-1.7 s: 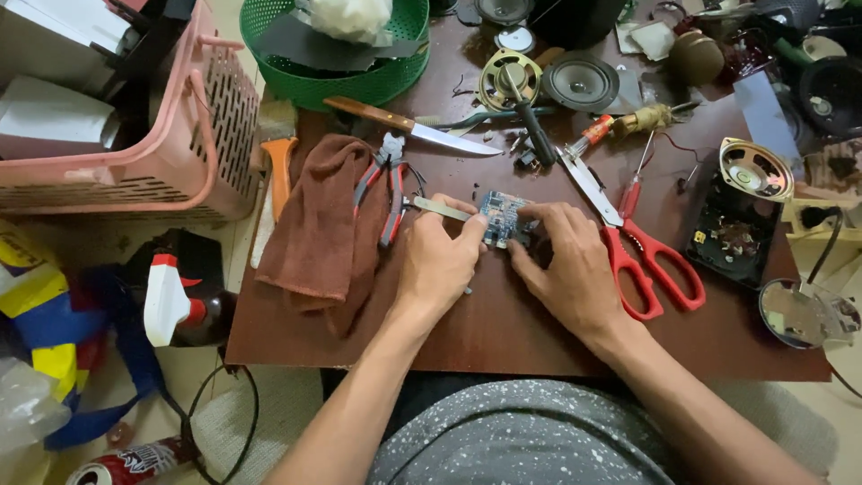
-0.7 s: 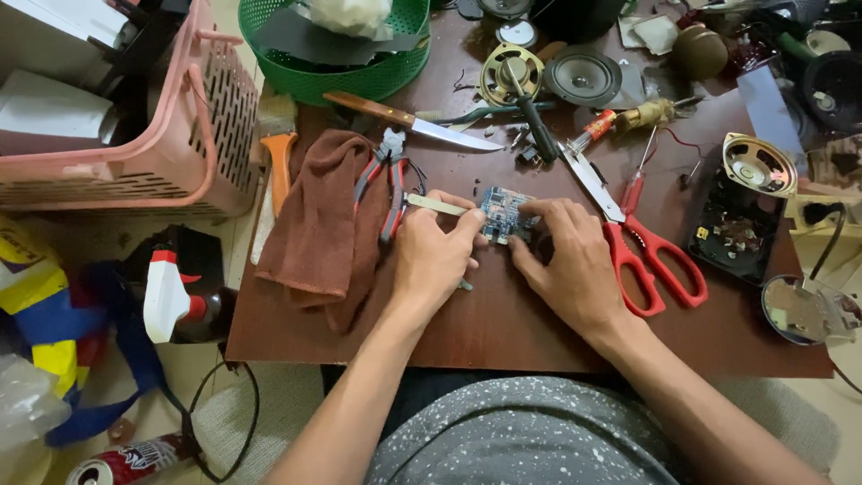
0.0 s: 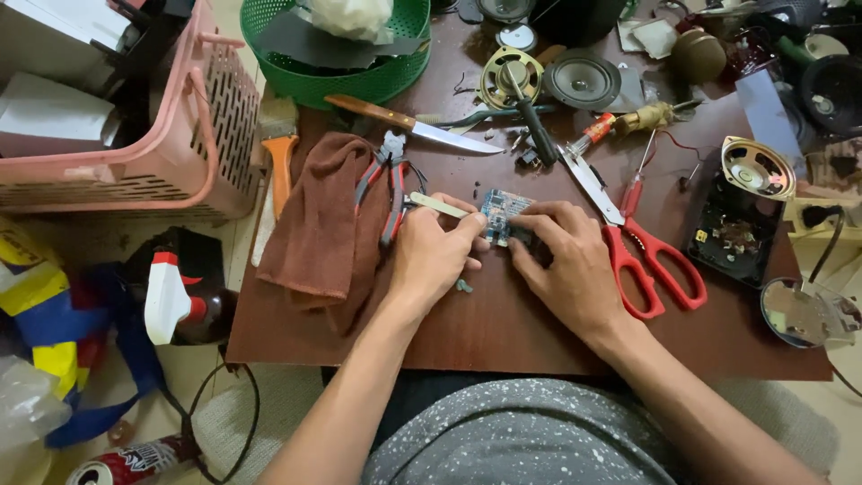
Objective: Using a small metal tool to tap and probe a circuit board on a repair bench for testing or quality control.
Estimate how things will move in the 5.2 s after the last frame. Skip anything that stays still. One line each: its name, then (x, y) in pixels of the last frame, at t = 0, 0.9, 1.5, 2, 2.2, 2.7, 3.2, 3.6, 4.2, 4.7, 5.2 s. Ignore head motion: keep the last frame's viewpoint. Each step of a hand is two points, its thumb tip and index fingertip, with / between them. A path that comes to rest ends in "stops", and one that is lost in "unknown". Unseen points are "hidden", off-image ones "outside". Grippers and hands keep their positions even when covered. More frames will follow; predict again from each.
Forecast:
flat metal tweezers: (442, 207) (438, 206) (449, 218) (483, 255) (486, 257) (502, 263) (497, 264) (497, 267) (499, 272) (489, 260) (494, 257)
left hand: (481, 220)/(479, 219) (479, 218)/(475, 217) (491, 231)/(480, 223) (507, 245)/(500, 245) (508, 247)/(500, 249) (512, 251)/(510, 255) (510, 252)/(508, 256) (511, 250)/(508, 257) (512, 250)/(507, 257) (509, 244)/(506, 251) (511, 242)/(507, 249)
right hand: (512, 243)/(512, 223) (553, 215)/(551, 223) (496, 256)/(519, 199) stops

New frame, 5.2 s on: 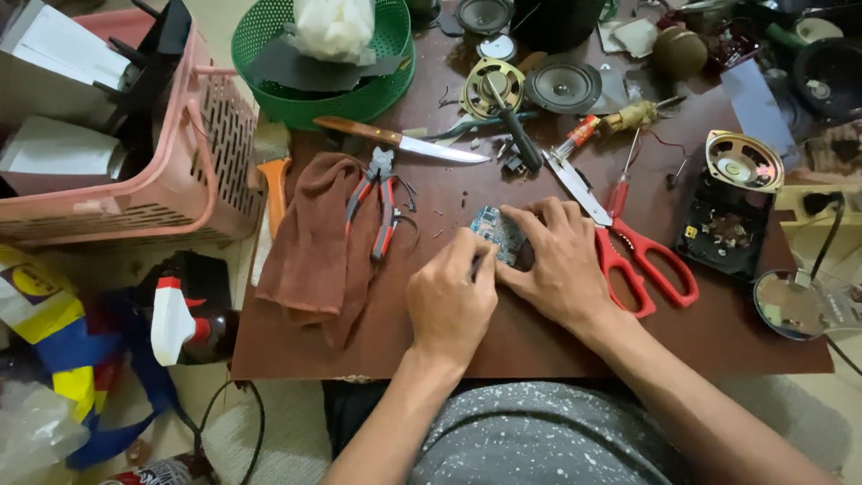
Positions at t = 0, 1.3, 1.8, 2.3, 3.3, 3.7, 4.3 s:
flat metal tweezers: (477, 265) (486, 267) (458, 254) (479, 265) (455, 253) (470, 264) (477, 267)
left hand: (493, 250)/(488, 257) (495, 253)/(490, 259) (489, 243)/(477, 249) (499, 246)/(488, 255) (488, 241)/(472, 247) (498, 249)/(484, 254) (496, 250)/(486, 256)
right hand: (489, 266)/(506, 212) (498, 266)/(504, 214) (489, 263)/(513, 214) (494, 250)/(524, 218) stops

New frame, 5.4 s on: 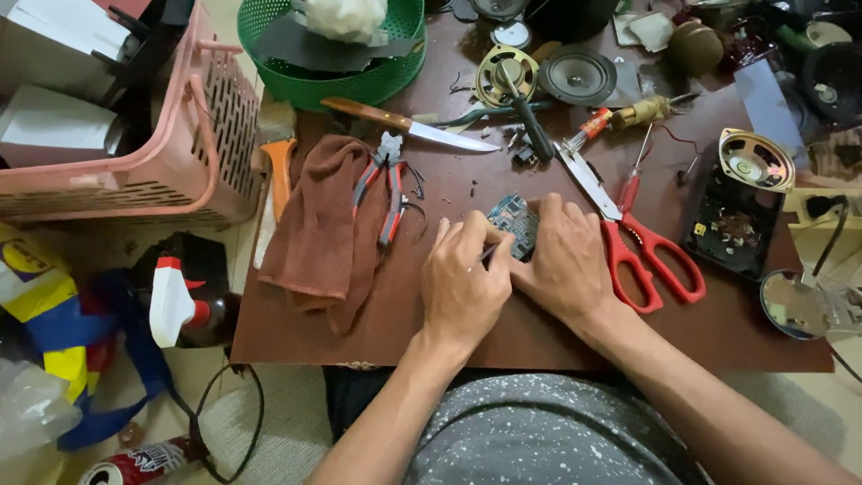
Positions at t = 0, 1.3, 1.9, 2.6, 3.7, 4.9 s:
flat metal tweezers: (485, 255) (474, 251) (481, 253) (463, 248) (420, 281) (445, 222)
left hand: (512, 241)/(497, 246) (506, 233)/(492, 241) (508, 232)/(496, 242) (502, 227)/(490, 233) (454, 281)/(448, 280) (483, 219)/(470, 221)

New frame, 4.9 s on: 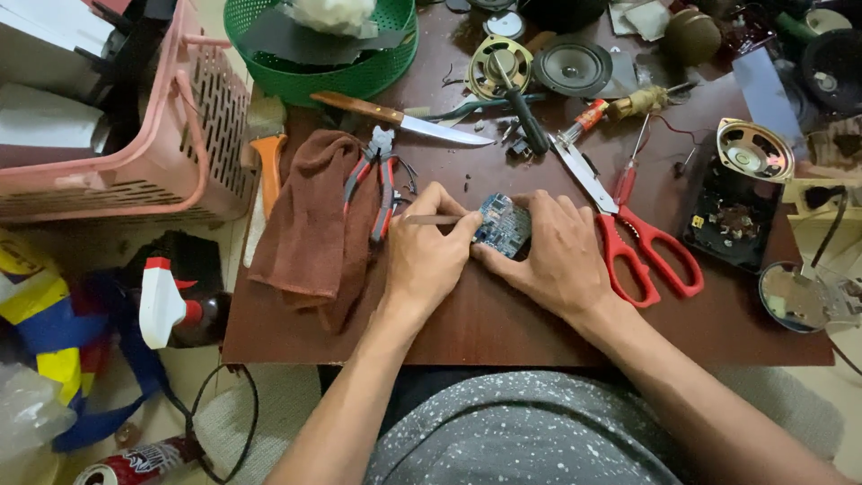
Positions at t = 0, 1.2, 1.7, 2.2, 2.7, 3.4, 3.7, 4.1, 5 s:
small blue circuit board: (501, 225) (497, 225) (493, 223) (497, 220) (494, 224) (495, 226) (498, 227) (497, 225) (478, 220)
flat metal tweezers: (438, 220) (430, 199) (405, 199) (427, 203) (401, 203) (427, 209) (423, 209) (420, 208) (393, 215)
left hand: (476, 216)/(464, 218) (472, 202)/(463, 205) (468, 203)/(452, 206) (496, 215)/(477, 216) (469, 194)/(452, 191) (483, 206)/(484, 194) (492, 209)/(486, 194) (483, 205)/(480, 196) (450, 202)/(446, 200)
right hand: (479, 248)/(518, 203) (480, 247)/(514, 202) (480, 250)/(502, 192) (495, 240)/(512, 219) (509, 202)/(512, 196) (507, 216)/(509, 209) (509, 220)/(523, 204) (519, 204)/(526, 196) (476, 255)/(494, 199)

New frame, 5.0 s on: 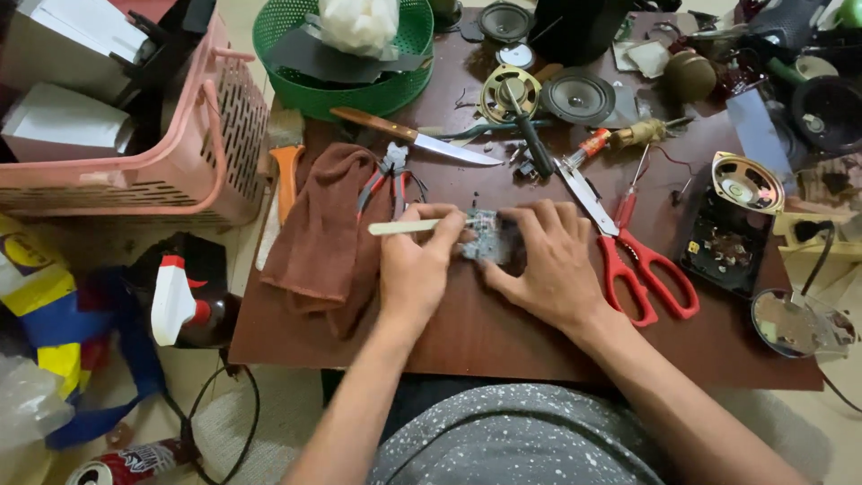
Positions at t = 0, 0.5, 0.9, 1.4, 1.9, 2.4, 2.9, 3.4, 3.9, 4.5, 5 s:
flat metal tweezers: (408, 226) (430, 248) (432, 246) (433, 224) stops
left hand: (464, 216)/(459, 215) (469, 241)/(461, 241) (470, 248)/(460, 247) (468, 238)/(462, 233) (471, 238)/(462, 232) stops

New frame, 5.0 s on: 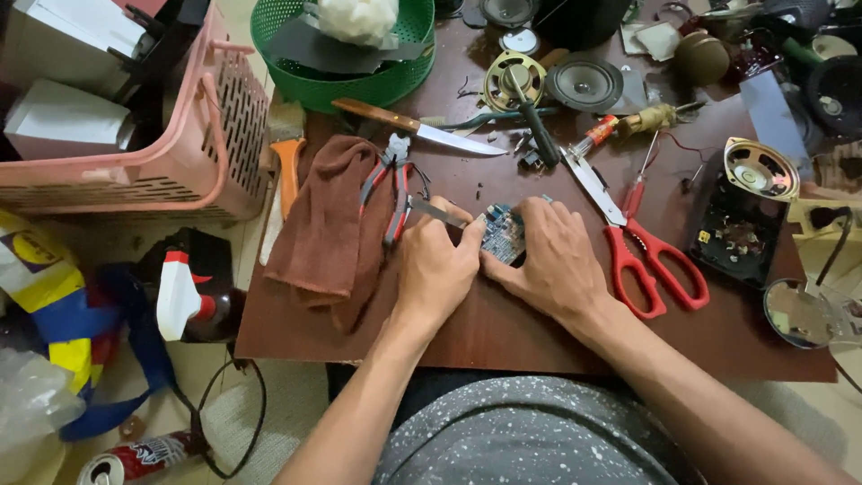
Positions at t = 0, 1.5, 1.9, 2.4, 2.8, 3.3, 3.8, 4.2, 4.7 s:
flat metal tweezers: (439, 213) (439, 217) (449, 221) (444, 220) (450, 222) (468, 243) (420, 220) (455, 243) (455, 257)
left hand: (477, 224)/(466, 224) (481, 220)/(466, 225) (480, 222)/(470, 227) (483, 221)/(473, 227) (488, 225)/(477, 229) (489, 232)/(480, 237) (471, 223)/(458, 229) (481, 236)/(476, 240) (483, 239)/(475, 248)

